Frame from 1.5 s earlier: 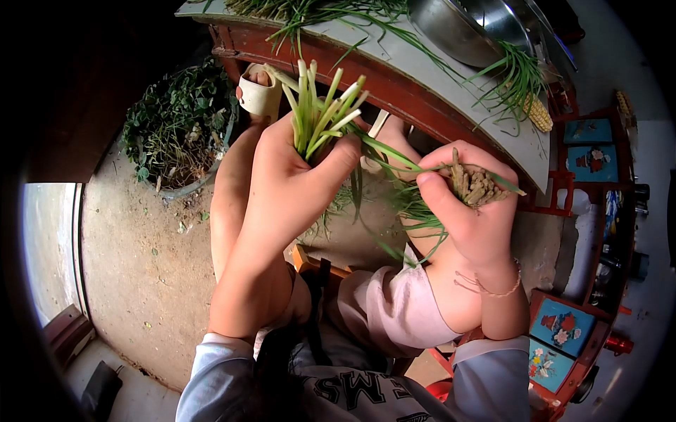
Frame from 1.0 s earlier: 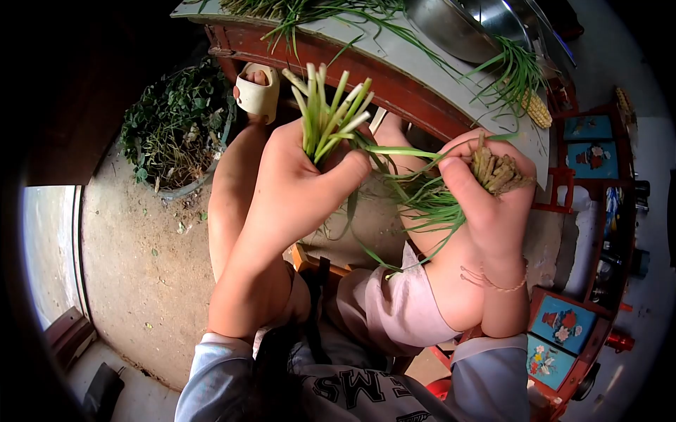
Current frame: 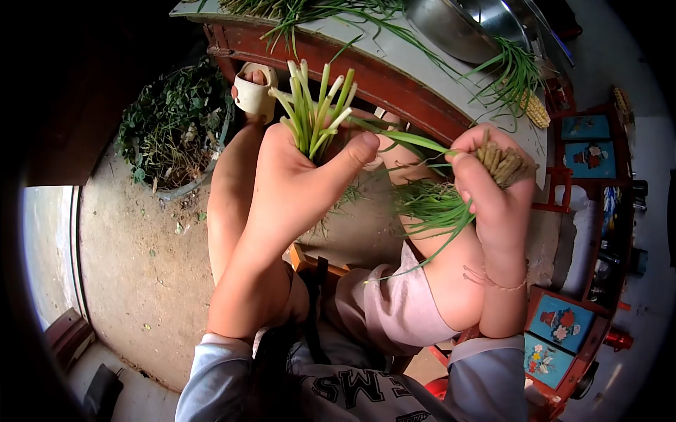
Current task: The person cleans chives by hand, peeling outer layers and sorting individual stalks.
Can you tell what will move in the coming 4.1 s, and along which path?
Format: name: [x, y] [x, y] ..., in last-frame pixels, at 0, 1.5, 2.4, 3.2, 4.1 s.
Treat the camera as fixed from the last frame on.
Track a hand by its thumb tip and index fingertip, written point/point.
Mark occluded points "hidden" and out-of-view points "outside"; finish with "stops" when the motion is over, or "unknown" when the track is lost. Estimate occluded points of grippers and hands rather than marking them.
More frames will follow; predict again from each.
bunch of peeled chives with pale stems: [314, 137] [366, 165] [336, 152] [314, 149] [311, 172]
bunch of unpeeled chives with brown ends: [473, 185] [483, 188] [440, 176] [429, 182] [440, 182]
single thick chive stalk: hidden [419, 134] [405, 139] [377, 146] [407, 149]
left hand: [377, 139]/[371, 133] [407, 180]/[390, 179] [380, 165]/[395, 161] [375, 171]/[359, 156] [385, 176]/[373, 149]
right hand: [459, 157]/[464, 164] [502, 130]/[500, 142] [397, 157]/[393, 160] [377, 184]/[386, 159] [400, 170]/[402, 161]

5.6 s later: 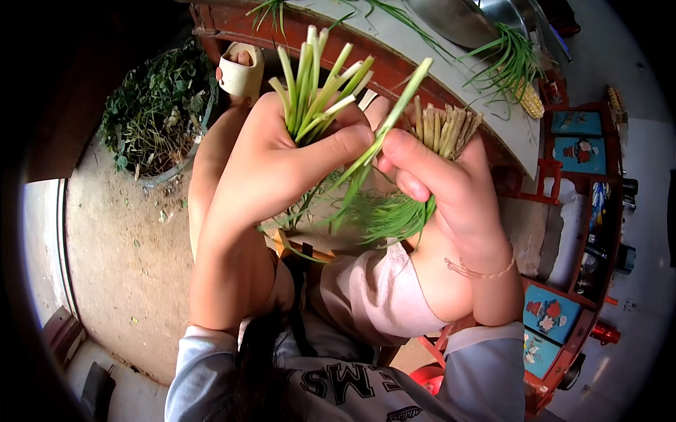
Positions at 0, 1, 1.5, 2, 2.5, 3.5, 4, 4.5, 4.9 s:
bunch of peeled chives with pale stems: [306, 118] [88, 187] [105, 136] [254, 116] [327, 112] [245, 86] [345, 122] [240, 94] [259, 101]
bunch of unpeeled chives with brown ends: [431, 164] outside [296, 139] [399, 170] [408, 144] [422, 160] [413, 159] [404, 168] [414, 181]
single thin chive stalk: hidden hidden hidden hidden hidden hidden hidden [306, 72] [349, 101]
left hand: [368, 132]/[355, 141] [78, 150]/[101, 166] [106, 93]/[127, 81] [311, 92]/[322, 108] [376, 112]/[378, 104] [296, 73]/[298, 61] [385, 143]/[384, 125] [298, 82]/[304, 86] [345, 111]/[340, 107]

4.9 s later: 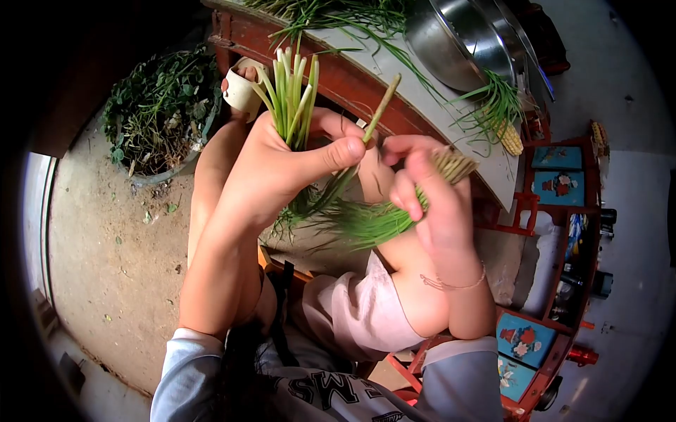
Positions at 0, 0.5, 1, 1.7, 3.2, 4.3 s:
bunch of peeled chives with pale stems: [294, 127] [314, 138] [305, 136] [325, 137] [309, 155] [232, 108]
bunch of unpeeled chives with brown ends: [407, 206] [412, 195] [418, 198] [424, 196] [431, 203] [442, 213]
single thin chive stalk: [365, 139] [378, 155] [377, 163] [379, 173] [383, 167] [413, 190]
left hand: [363, 147]/[357, 143] [369, 155]/[364, 148] [363, 145]/[361, 140] [332, 141]/[336, 124] [385, 161]/[378, 161] [285, 95]/[281, 105]
right hand: [417, 150]/[389, 146] [373, 177]/[380, 178] [379, 182]/[383, 179] [388, 178]/[388, 182] [386, 192]/[389, 190] [419, 191]/[414, 208]

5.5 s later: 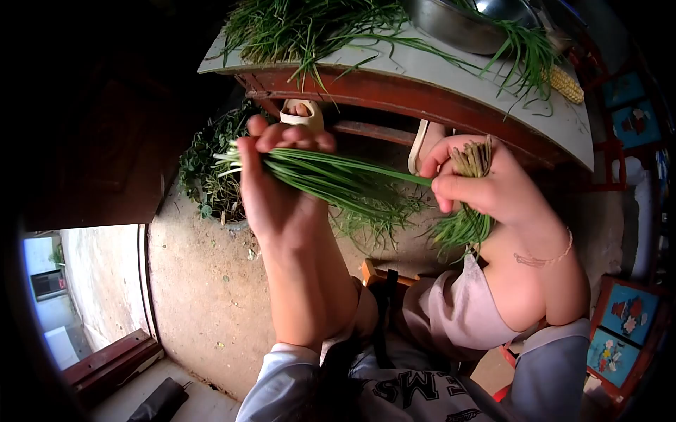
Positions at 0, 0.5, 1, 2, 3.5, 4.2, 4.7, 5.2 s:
bunch of peeled chives with pale stems: [306, 172] [280, 187] [319, 199] [269, 280] stops
bunch of unpeeled chives with brown ends: [470, 195] [489, 172] [486, 194] [364, 292] [371, 287] [334, 329] [329, 326] [372, 302]
left hand: [242, 138]/[257, 125] [202, 152]/[197, 152] [227, 139]/[220, 135] [210, 269]/[205, 275] [203, 271]/[200, 279] [207, 278]/[203, 284] stops
right hand: [437, 185]/[431, 181] [476, 117]/[462, 119] [480, 125]/[462, 134] [338, 286]/[338, 282] [364, 256]/[369, 258] [312, 314]/[317, 308] [311, 308]/[316, 305] [357, 287]/[360, 291]

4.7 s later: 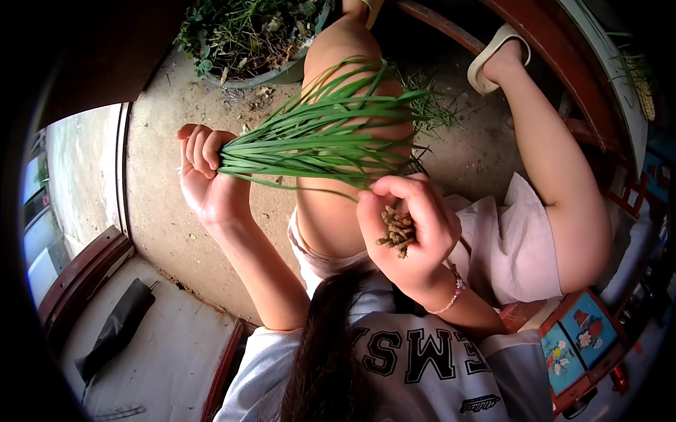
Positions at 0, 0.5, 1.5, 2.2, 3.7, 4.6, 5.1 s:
bunch of peeled chives with pale stems: [287, 146] [284, 146] [269, 151] [268, 151] [248, 159] stops
bunch of unpeeled chives with brown ends: [397, 229] [458, 203] [467, 187] [470, 179] [450, 139] [429, 212] [460, 193]
left hand: [186, 128]/[178, 139] [181, 132]/[175, 144] [181, 133]/[172, 143] [177, 136]/[170, 146] [166, 138]/[159, 147] [170, 141]/[160, 148] [160, 139]/[153, 149]
right hand: [369, 191]/[384, 188] [441, 175]/[444, 182] [428, 164]/[434, 151] [433, 159]/[439, 154] [430, 128]/[427, 130] [395, 202]/[398, 196] [449, 167]/[448, 181]

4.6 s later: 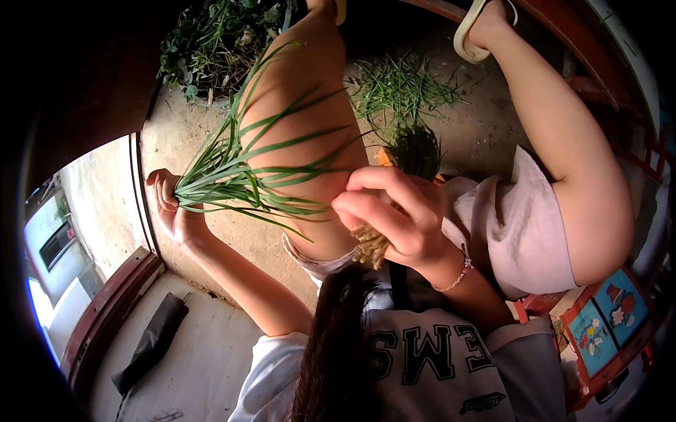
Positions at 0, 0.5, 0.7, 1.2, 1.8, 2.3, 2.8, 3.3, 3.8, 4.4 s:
bunch of peeled chives with pale stems: [230, 177] [225, 179] [224, 186] [213, 234] [181, 262] [186, 253] [212, 279] [195, 236] [221, 201] [238, 196]
bunch of unpeeled chives with brown ends: [389, 211] [440, 180] [436, 169] [417, 181] [392, 178] [350, 197] [370, 189] [458, 173] [414, 168] [409, 184]
left hand: [154, 178]/[147, 185] [145, 179]/[140, 188] [135, 187]/[132, 196] [117, 223]/[120, 240] [128, 275]/[150, 297] [138, 291]/[159, 307] [159, 380]/[204, 358] [123, 342]/[181, 317] [132, 260]/[168, 260] [140, 237]/[169, 243]
right hand: [352, 203]/[347, 199] [422, 153]/[425, 168] [427, 137]/[428, 152] [437, 127]/[424, 142] [383, 131]/[387, 128] [309, 169]/[315, 149] [336, 149]/[341, 130] [464, 127]/[461, 123] [427, 117]/[421, 113] [384, 159]/[382, 158]

